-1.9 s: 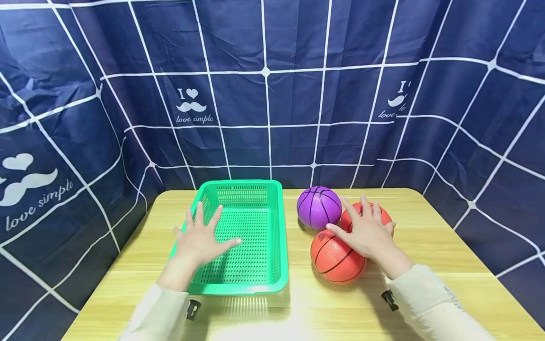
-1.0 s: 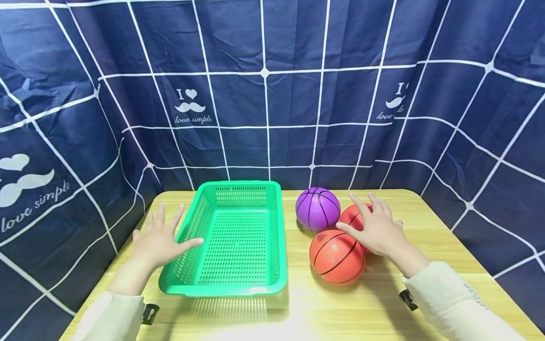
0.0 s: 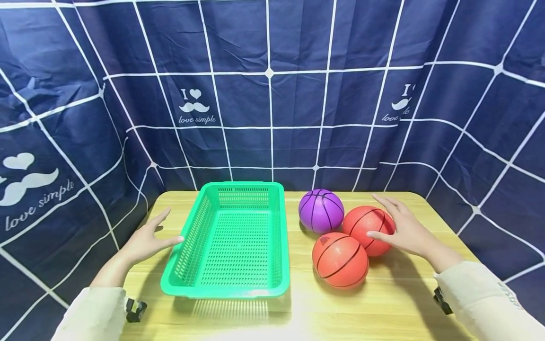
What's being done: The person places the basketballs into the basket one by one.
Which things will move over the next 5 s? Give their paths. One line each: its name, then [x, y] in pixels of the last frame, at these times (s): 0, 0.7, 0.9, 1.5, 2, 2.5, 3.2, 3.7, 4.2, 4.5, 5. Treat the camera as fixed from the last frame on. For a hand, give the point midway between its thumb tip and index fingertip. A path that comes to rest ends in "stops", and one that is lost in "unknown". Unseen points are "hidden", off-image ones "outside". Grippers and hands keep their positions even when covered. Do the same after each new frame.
orange basketball: [369, 231] [369, 231] [369, 231] [369, 231] [371, 230] [374, 226] [379, 190] [337, 169] [288, 169] [271, 173] [248, 182]
left hand: [181, 224] [181, 232] [181, 234] [184, 238] stops
right hand: [380, 215] [387, 221] [387, 224] [386, 227] [386, 228] [390, 224] [398, 187] [357, 165] [307, 163] [289, 167] [263, 175]

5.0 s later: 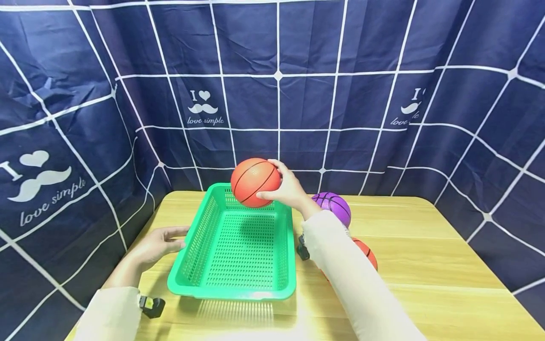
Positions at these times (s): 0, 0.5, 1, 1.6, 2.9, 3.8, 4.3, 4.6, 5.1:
orange basketball: [255, 183] [244, 186] [236, 197] [234, 210] [232, 217] stops
right hand: [270, 177] [257, 180] [248, 191] [243, 202] [246, 188] [286, 166] [312, 174] [324, 175] [336, 183]

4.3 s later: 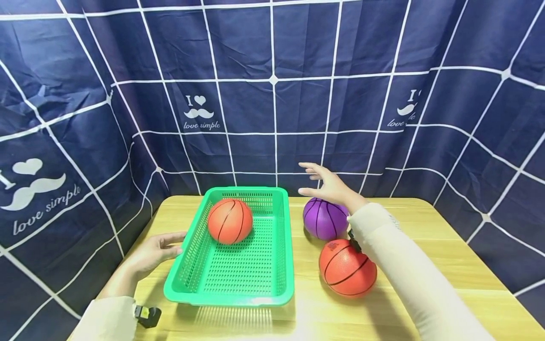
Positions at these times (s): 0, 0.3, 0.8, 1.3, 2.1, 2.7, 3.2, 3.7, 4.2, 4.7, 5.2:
purple basketball: [325, 218] [325, 218] [325, 218] [325, 218] [328, 217] [332, 198] [320, 179] [285, 177] [254, 198] [232, 225] [219, 248]
right hand: [309, 177] [321, 178] [333, 185] [338, 204] [340, 212] [345, 193] [335, 173] [302, 170] [271, 189] [247, 214] [231, 235]

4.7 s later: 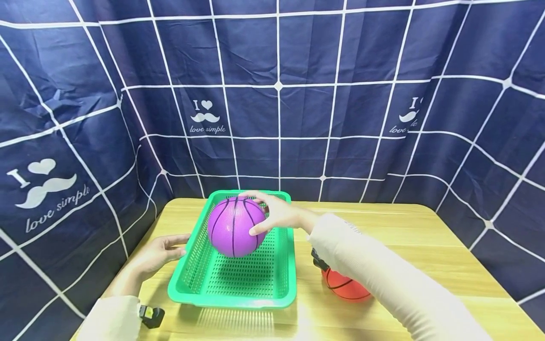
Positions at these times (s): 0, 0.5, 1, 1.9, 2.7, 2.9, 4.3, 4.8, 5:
purple basketball: [237, 226] [223, 249] [220, 262] [220, 267] stops
right hand: [251, 215] [236, 236] [229, 250] [229, 256] [245, 225] [255, 213] [344, 205] [360, 227] [363, 239]

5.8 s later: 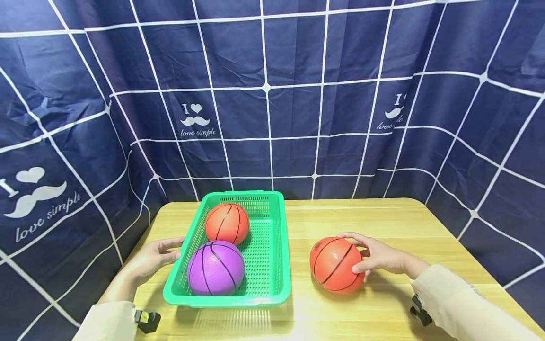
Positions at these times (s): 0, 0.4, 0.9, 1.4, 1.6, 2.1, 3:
orange basketball: [337, 264] [336, 255] [323, 226] [291, 213] [277, 215] [259, 223] [253, 229]
right hand: [354, 254] [355, 244] [345, 217] [314, 204] [300, 205] [278, 214] [265, 221]

